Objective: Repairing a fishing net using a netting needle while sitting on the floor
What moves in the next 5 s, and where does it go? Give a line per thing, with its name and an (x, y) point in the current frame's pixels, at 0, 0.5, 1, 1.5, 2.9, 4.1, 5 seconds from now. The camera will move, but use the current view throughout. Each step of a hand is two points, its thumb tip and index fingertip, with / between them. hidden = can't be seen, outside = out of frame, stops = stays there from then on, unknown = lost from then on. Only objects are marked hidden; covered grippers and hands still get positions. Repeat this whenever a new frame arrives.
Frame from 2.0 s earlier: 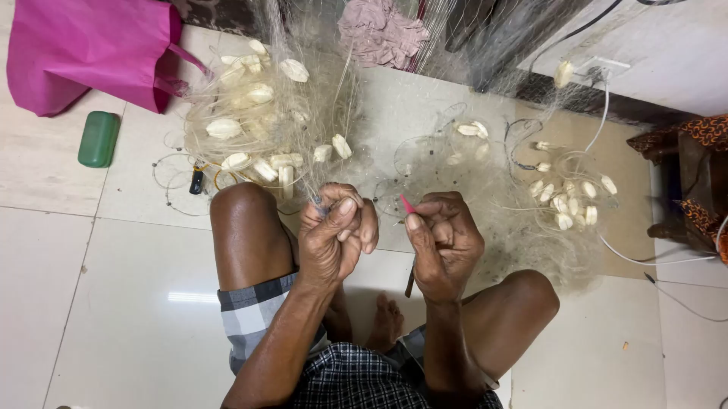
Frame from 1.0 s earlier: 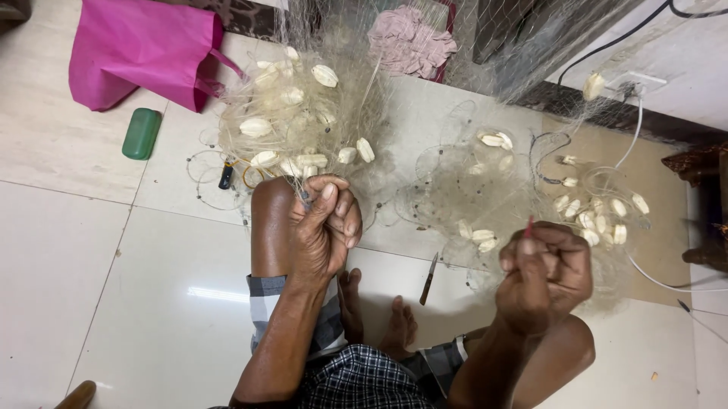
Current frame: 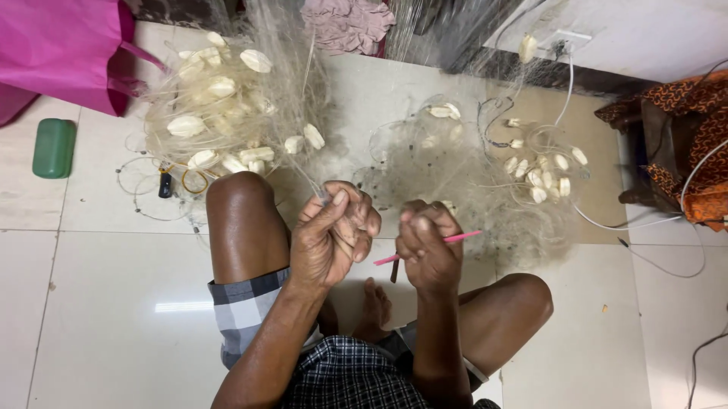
pink netting needle: (428, 248) (446, 253) (430, 250) (425, 252) (413, 255) (364, 230) (376, 239)
translucent fishing net with white floats: (241, 111) (250, 111) (251, 111) (247, 111) (235, 112) (203, 101) (212, 106)
left hand: (338, 195)/(353, 197) (285, 190)/(298, 190) (294, 200)/(296, 194) (285, 188)/(281, 184) (320, 184)/(325, 161) (288, 175)/(291, 163) (270, 180)/(269, 179)
right hand: (423, 220)/(416, 215) (442, 224)/(441, 224) (420, 222)/(419, 226) (413, 224)/(412, 228) (399, 226)/(399, 231) (343, 205)/(346, 209) (354, 216)/(356, 219)

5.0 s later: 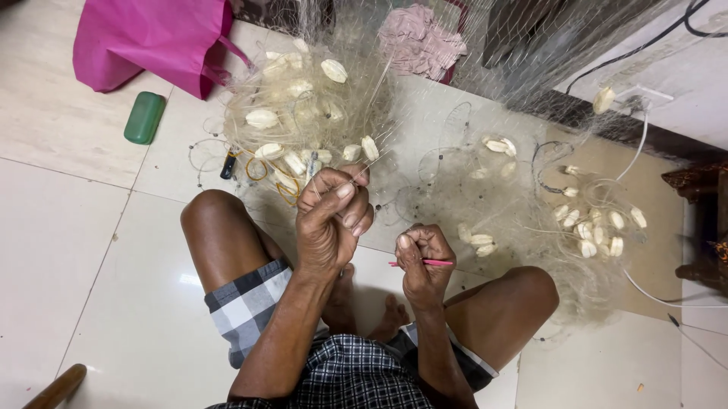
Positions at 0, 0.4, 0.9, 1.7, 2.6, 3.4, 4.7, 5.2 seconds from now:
pink netting needle: (423, 262) (425, 264) (424, 266) (526, 253) (403, 221) (419, 225) (556, 217) (622, 350)
translucent fishing net with white floats: (313, 116) (316, 117) (318, 118) (324, 120) (320, 121) (327, 119) (325, 120) (315, 119)
left hand: (345, 189)/(346, 188) (353, 192)/(350, 197) (358, 194)/(355, 202) (373, 198)/(377, 187) (378, 214)/(383, 211) (404, 228)/(409, 224) (402, 215)/(403, 217) (383, 205)/(387, 198)
right hand: (406, 236)/(407, 240) (406, 238)/(407, 241) (405, 239)/(405, 245) (521, 263)/(511, 245) (410, 232)/(411, 225) (402, 227)/(446, 209) (679, 229)/(654, 209) outside/(726, 323)

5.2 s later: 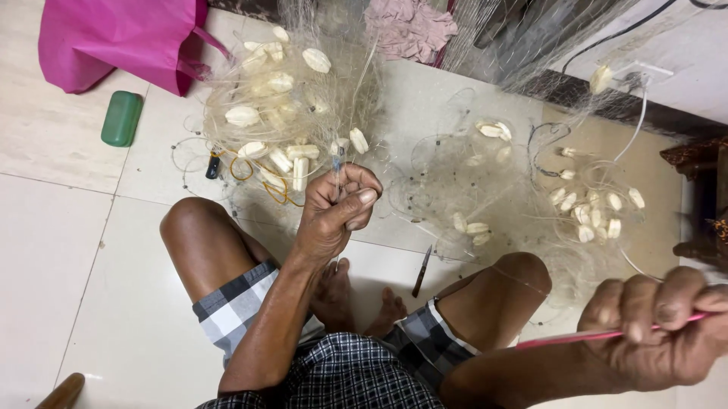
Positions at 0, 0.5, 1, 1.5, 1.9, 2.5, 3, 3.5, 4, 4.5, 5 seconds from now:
pink netting needle: (614, 333) (616, 290) (619, 231) (601, 128) (642, 150) (685, 211) (697, 224) (716, 242) (704, 300) (513, 302) (498, 257)
translucent fishing net with white floats: (296, 110) (281, 111) (306, 121) (316, 117) (322, 119) (339, 121) (366, 124) (372, 123) (360, 124) (346, 118) (329, 122)
left hand: (370, 196)/(375, 189) (361, 189)/(361, 191) (371, 206)/(372, 202) (379, 208)/(391, 200) (382, 211)/(390, 205) (388, 203)/(390, 201) (405, 200)/(415, 199) (416, 205)/(418, 201) (433, 201)/(423, 200) (384, 183)/(393, 182) (375, 192)/(384, 193)
right hand: outside/(717, 303) (475, 348)/(482, 341) (673, 219)/(677, 258) (622, 42)/(691, 33) (677, 59)/(638, 94) outside outside outside outside/(696, 268) (539, 259)/(520, 236) (465, 220)/(441, 211)

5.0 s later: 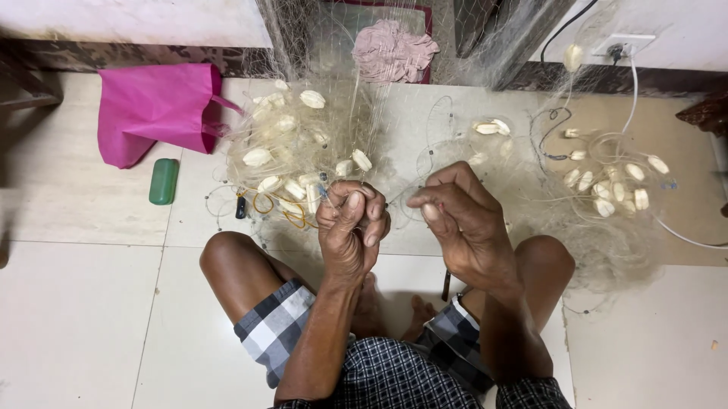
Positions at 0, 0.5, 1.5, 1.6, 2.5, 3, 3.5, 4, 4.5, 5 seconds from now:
pink netting needle: (465, 230) (438, 188) (406, 204) (399, 208) (418, 220) (425, 221) (431, 227) stops
translucent fishing net with white floats: (303, 144) (288, 142) (286, 145) (287, 146) (278, 147) (277, 144) (279, 145) stops
left hand: (355, 196)/(364, 196) (357, 195)/(366, 192) (373, 195)/(381, 196) (377, 191)/(382, 190) (377, 195)/(379, 198) (376, 194)/(377, 199) (360, 203)/(368, 198) (367, 215)/(369, 198) (371, 210)/(370, 202) (365, 203)/(366, 200)
right hand: (427, 202)/(406, 199) (393, 191)/(385, 181) (368, 213)/(364, 214) (358, 219)/(352, 224) (379, 222)/(382, 209) (386, 215)/(386, 215) (423, 216)/(422, 215) (433, 215)/(443, 214) (439, 215)/(449, 212) (439, 212)/(450, 210)

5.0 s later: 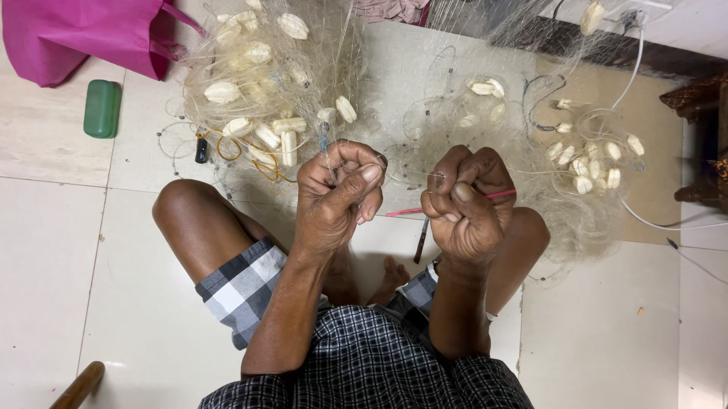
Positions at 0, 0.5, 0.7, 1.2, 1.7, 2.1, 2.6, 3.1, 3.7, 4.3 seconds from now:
pink netting needle: (452, 203) (447, 203) (445, 204) (442, 206) (442, 207) (441, 206) (438, 205) (436, 206) (437, 204) (441, 202)
left hand: (374, 169)/(375, 165) (370, 168)/(373, 163) (368, 164)/(372, 158) (369, 161)/(370, 158) (363, 157)/(365, 158) (364, 160)/(364, 156) (358, 153)/(358, 149) (355, 150)/(355, 147) (369, 157)/(365, 139) (376, 164)/(376, 154)
right hand: (459, 187)/(471, 186) (456, 186)/(467, 184) (453, 185)/(464, 182) (450, 187)/(460, 187) (446, 192)/(456, 190) (444, 189)/(452, 189) (438, 190)/(445, 188) (426, 189)/(430, 189) (432, 189)/(439, 189) (441, 184)/(447, 185)

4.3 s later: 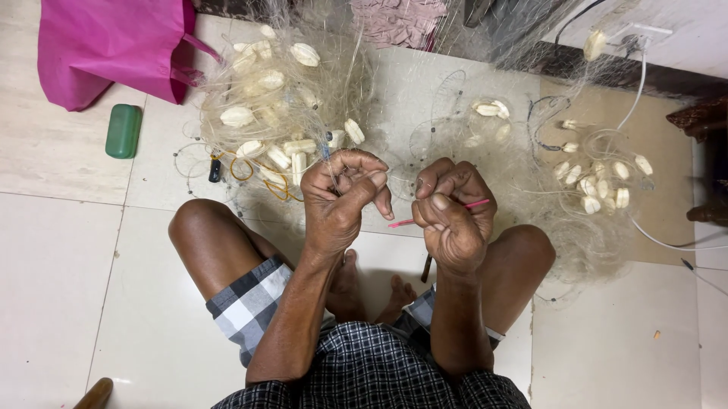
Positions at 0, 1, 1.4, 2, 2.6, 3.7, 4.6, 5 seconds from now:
pink netting needle: (440, 214) (458, 219) (546, 191) (584, 160) (602, 134) (611, 74) (614, 96) (607, 135)
left hand: (379, 177)/(379, 168) (351, 170)/(353, 166) (346, 176)/(347, 169) (342, 175)/(343, 171) (347, 179)/(347, 173) (354, 182)/(360, 176) (372, 187)/(369, 179) (369, 180)/(363, 177)
right hand: (440, 196)/(446, 197) (414, 226)/(413, 218) (523, 181)/(528, 180) (570, 135)/(581, 141) (592, 102)/(608, 106) (602, 21)/(610, 29) (619, 53)/(631, 46) (619, 89)/(637, 95)

